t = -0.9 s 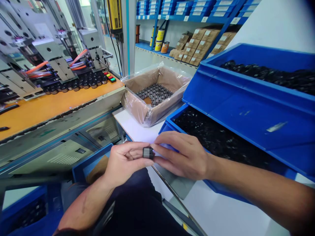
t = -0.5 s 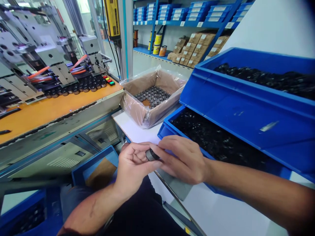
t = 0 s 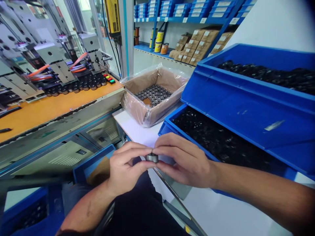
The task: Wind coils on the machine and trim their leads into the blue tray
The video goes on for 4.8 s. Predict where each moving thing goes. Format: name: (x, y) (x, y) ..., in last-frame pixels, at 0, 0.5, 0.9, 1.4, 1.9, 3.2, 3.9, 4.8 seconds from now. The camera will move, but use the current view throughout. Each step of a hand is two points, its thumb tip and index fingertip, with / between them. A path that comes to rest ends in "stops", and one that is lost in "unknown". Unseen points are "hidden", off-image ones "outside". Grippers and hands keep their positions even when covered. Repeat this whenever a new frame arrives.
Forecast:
metal stator core with black plastic insert: (152, 157) (152, 152) (151, 153) (78, 95) hidden hidden hidden hidden
silver metal stator core: hidden hidden hidden hidden hidden (132, 128) (145, 155) (144, 155)
left hand: (156, 165)/(154, 150) (149, 157)/(151, 141) (151, 159)/(153, 148) (83, 95)/(80, 95) (118, 86)/(117, 82) (139, 135)/(137, 123) (153, 167)/(149, 147) (151, 168)/(148, 146)
right hand: (156, 159)/(153, 155) (156, 157)/(151, 148) (153, 157)/(150, 150) (147, 145)/(142, 143) unknown

